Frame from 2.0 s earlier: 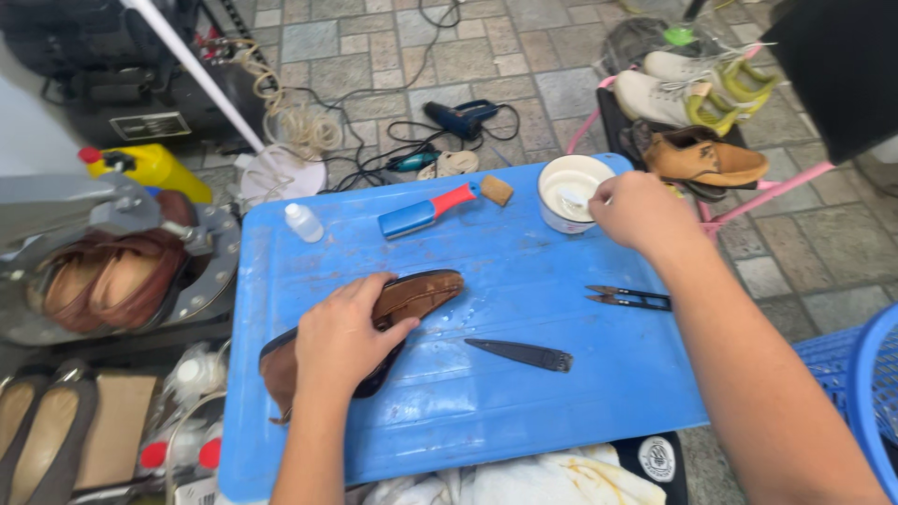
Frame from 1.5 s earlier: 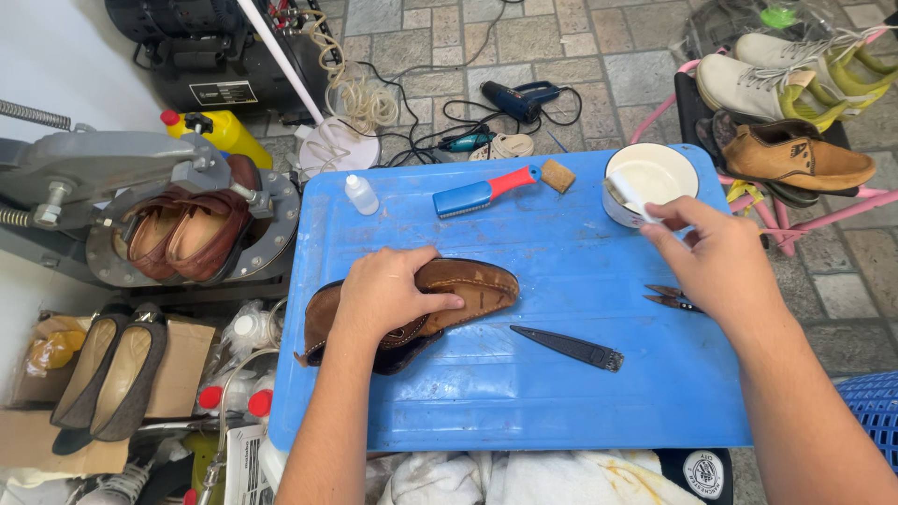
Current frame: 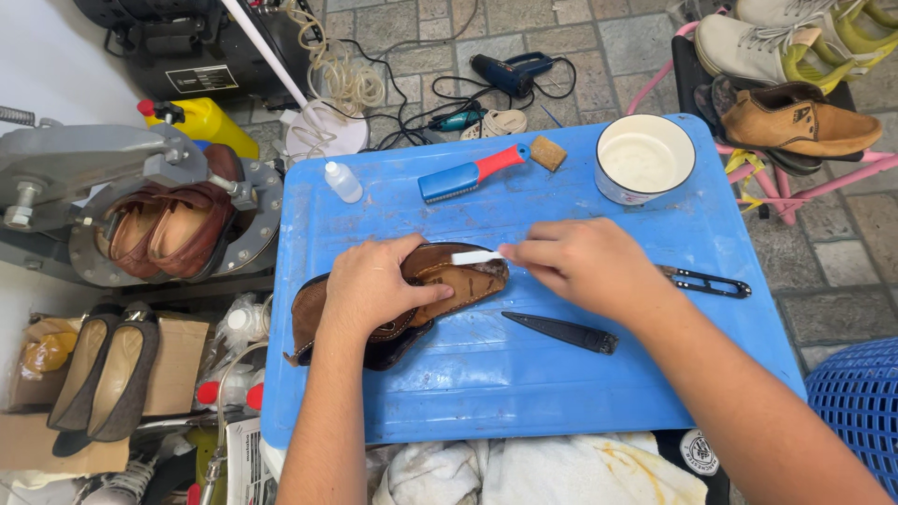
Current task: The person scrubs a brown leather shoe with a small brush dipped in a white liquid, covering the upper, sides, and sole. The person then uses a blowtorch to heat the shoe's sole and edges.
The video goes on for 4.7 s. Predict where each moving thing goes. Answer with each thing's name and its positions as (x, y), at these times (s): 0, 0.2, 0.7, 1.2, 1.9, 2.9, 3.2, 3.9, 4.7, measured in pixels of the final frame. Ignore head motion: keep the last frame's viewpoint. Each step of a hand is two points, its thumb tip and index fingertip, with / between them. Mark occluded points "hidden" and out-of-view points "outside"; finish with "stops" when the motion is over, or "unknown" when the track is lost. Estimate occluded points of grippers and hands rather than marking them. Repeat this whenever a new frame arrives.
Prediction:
brown leather shoe: (407, 297) (400, 296) (398, 282) (396, 269) (389, 268) (387, 269) (388, 267) (387, 269) (409, 266)
small white brush: (488, 257) (521, 273) (530, 262) (534, 273) (542, 268) (516, 291) (514, 260) (518, 286) (636, 154)
black pointed blade: (563, 331) (563, 331) (563, 331) (563, 331) (563, 270) (603, 316) stops
left hand: (453, 294)/(422, 261) (451, 294)/(418, 263) (447, 260)/(434, 225) (441, 253)/(429, 207) (505, 323)/(482, 225) (499, 301)/(479, 235) (498, 299)/(480, 235) (497, 301)/(479, 234) (428, 249)/(396, 213)
right hand: (529, 270)/(511, 257) (550, 287)/(542, 276) (549, 290)/(549, 278) (553, 304)/(552, 292) (562, 301)/(559, 281) (518, 330)/(523, 308) (518, 291)/(521, 274) (522, 323)/(522, 304) (644, 185)/(651, 163)

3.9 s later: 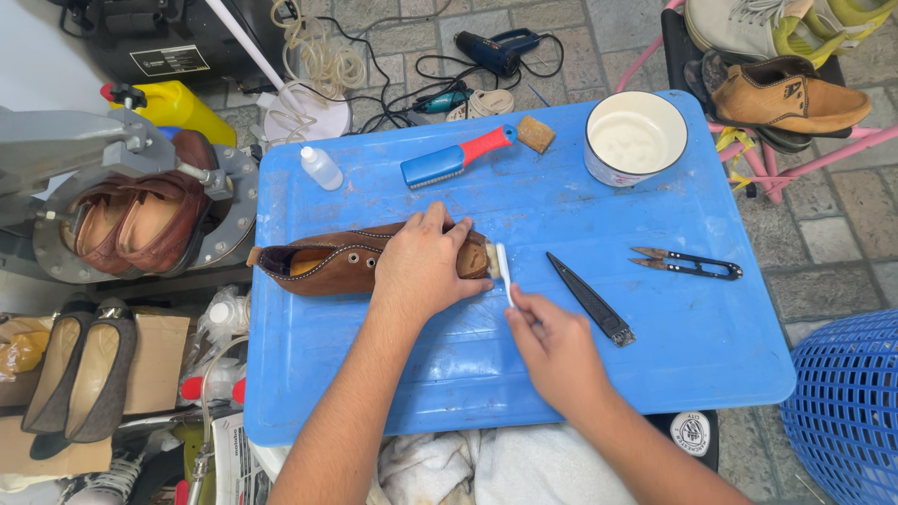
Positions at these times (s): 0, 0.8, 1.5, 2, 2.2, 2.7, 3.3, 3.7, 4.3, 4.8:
brown leather shoe: (370, 261) (393, 258) (391, 291) (412, 287) stops
small white brush: (505, 276) (625, 137) (640, 148) (645, 131) (565, 168) (439, 259) (505, 213) (485, 227) (456, 241) (430, 267)
left hand: (485, 292)/(465, 223) (412, 239)/(378, 202) (366, 288)/(344, 262) (402, 277)/(410, 233) (406, 285)/(411, 238) (395, 270)/(389, 227) (406, 281)/(398, 230) (400, 280)/(394, 232) (414, 308)/(396, 225) (414, 307)/(397, 225)
right hand: (509, 314)/(510, 294) (633, 169)/(641, 146) (662, 164)/(659, 147) (659, 162)/(662, 147) (582, 206)/(581, 189) (466, 305)/(459, 282) (519, 247)/(519, 228) (501, 264)/(500, 244) (478, 283)/(475, 270) (461, 305)/(459, 291)

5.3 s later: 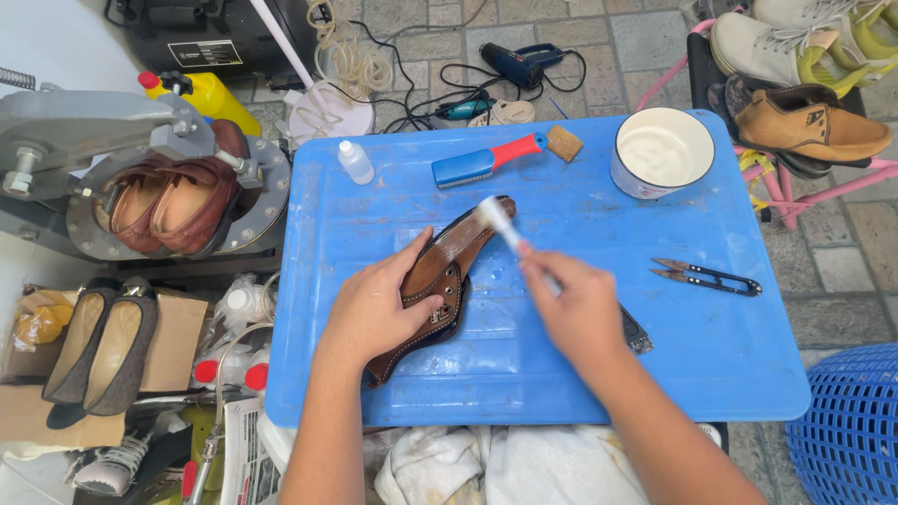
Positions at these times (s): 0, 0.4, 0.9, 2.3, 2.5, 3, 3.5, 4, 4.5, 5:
brown leather shoe: (435, 285) (424, 284) (421, 292) (448, 307) (447, 313) (450, 307) (450, 305) (453, 301) (463, 302) (463, 290)
small white brush: (507, 229) (508, 237) (676, 153) (683, 153) (701, 147) (690, 145) (687, 140) (680, 145) (683, 145) (617, 198)
left hand: (441, 307)/(428, 223) (425, 303)/(410, 236) (350, 328)/(362, 295) (455, 399)/(412, 302) (451, 397)/(413, 300) (444, 381)/(414, 294) (447, 379)/(418, 292) (459, 376)/(425, 291) (447, 364)/(429, 295) (457, 362)/(436, 291)
right hand: (526, 268)/(527, 252) (523, 277)/(524, 257) (699, 176)/(692, 159) (697, 191)/(694, 176) (712, 185)/(713, 159) (713, 168)/(713, 156) (707, 165)/(718, 142) (718, 161)/(725, 158) (705, 158)/(707, 153) (639, 231)/(639, 217)

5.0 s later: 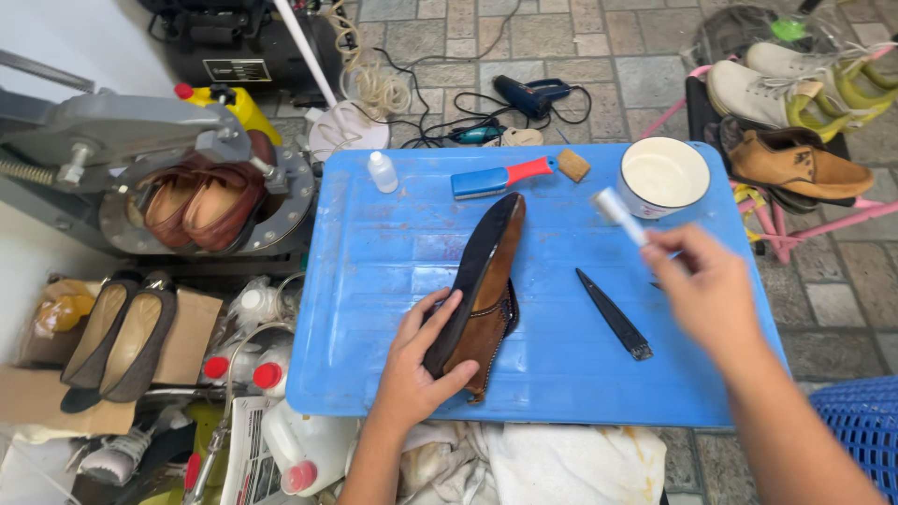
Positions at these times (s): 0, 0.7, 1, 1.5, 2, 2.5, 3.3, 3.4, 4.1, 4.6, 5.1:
brown leather shoe: (481, 297) (487, 298) (488, 301) (487, 301) (485, 293) (484, 299) (492, 293) (493, 292) (501, 293) (511, 290) (510, 288)
small white brush: (627, 222) (540, 270) (520, 290) (517, 308) (501, 305) (510, 304) (507, 351) (510, 355) (696, 159) (561, 326) (544, 355)
left hand: (472, 365)/(455, 296) (451, 352)/(458, 298) (447, 350)/(459, 298) (458, 347)/(460, 301) (452, 343)/(456, 299) (450, 344)/(456, 299) (483, 396)/(469, 303) (482, 401)/(469, 304) (490, 395)/(472, 299) (511, 392)/(495, 293) (509, 390)/(492, 292)
right hand: (647, 253)/(647, 240) (570, 308)/(556, 285) (560, 316)/(546, 291) (556, 338)/(539, 311) (546, 328)/(530, 303) (545, 331)/(530, 311) (550, 373)/(528, 346) (562, 366)/(539, 341) (716, 181)/(716, 173) (606, 346)/(592, 324) (591, 366)/(574, 346)

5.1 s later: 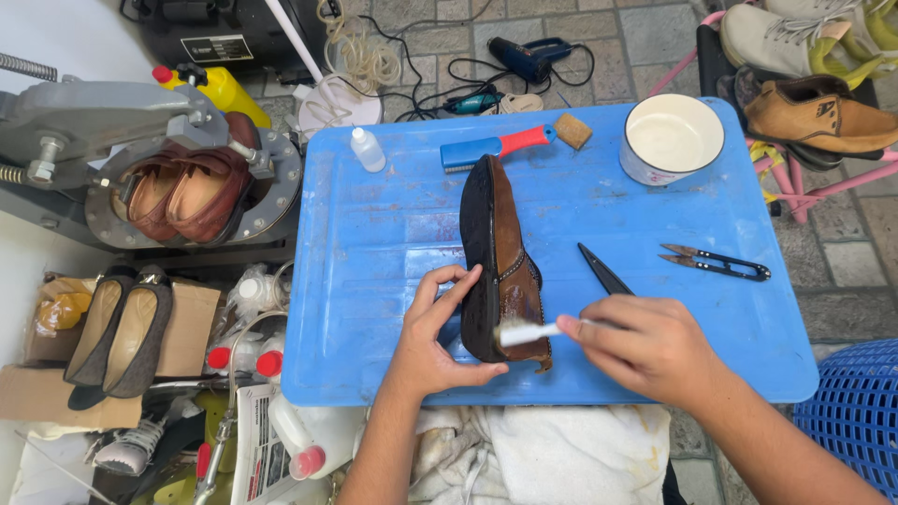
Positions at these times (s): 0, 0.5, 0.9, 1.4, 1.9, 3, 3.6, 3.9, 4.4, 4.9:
small white brush: (537, 332) (558, 338) (531, 341) (537, 324) (531, 341) (527, 359) (521, 337) (534, 354) (554, 350) (562, 346)
left hand: (503, 369)/(480, 270) (498, 364)/(469, 265) (501, 367)/(471, 266) (483, 366)/(448, 279) (485, 363)/(450, 277) (488, 369)/(461, 282) (496, 371)/(467, 279) (494, 372)/(468, 279) (497, 373)/(464, 280) (496, 373)/(462, 284)
right hand: (587, 340)/(568, 322) (599, 340)/(582, 325) (572, 340)/(556, 325) (568, 328)/(559, 315) (564, 346)/(558, 332) (567, 373)/(558, 355) (558, 354)/(557, 343) (568, 368)/(572, 362) (585, 355)/(593, 351) (596, 348)/(587, 335)

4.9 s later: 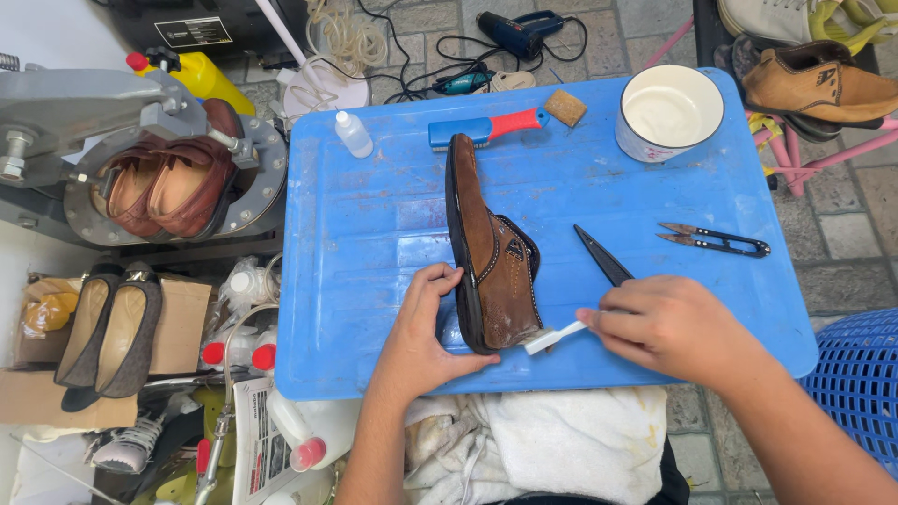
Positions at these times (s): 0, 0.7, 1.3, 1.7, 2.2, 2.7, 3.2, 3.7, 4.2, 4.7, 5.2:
brown leather shoe: (488, 250) (491, 251) (477, 239) (447, 242) (442, 254) (448, 245) stops
small white brush: (561, 334) (561, 344) (707, 166) (667, 120) (701, 137) (653, 183) (565, 274) (557, 263) (566, 272) stops
left hand: (496, 364)/(458, 274) (499, 363)/(462, 275) (514, 369)/(533, 293) (514, 337)/(505, 332) (504, 349)/(484, 343) (528, 239)/(516, 256) (542, 221)/(532, 243) (531, 237)/(535, 243) (536, 241)/(538, 245) (538, 238)/(541, 246) (564, 252)/(543, 250)
right hand: (595, 335)/(586, 322) (609, 347)/(581, 324) (730, 192)/(742, 191) (703, 125)/(705, 124) (710, 164)/(715, 146) (655, 234)/(660, 207) (563, 318)/(557, 280) (558, 320)/(557, 277) (569, 318)/(564, 280) (572, 312)/(566, 274) (568, 319)/(564, 282)

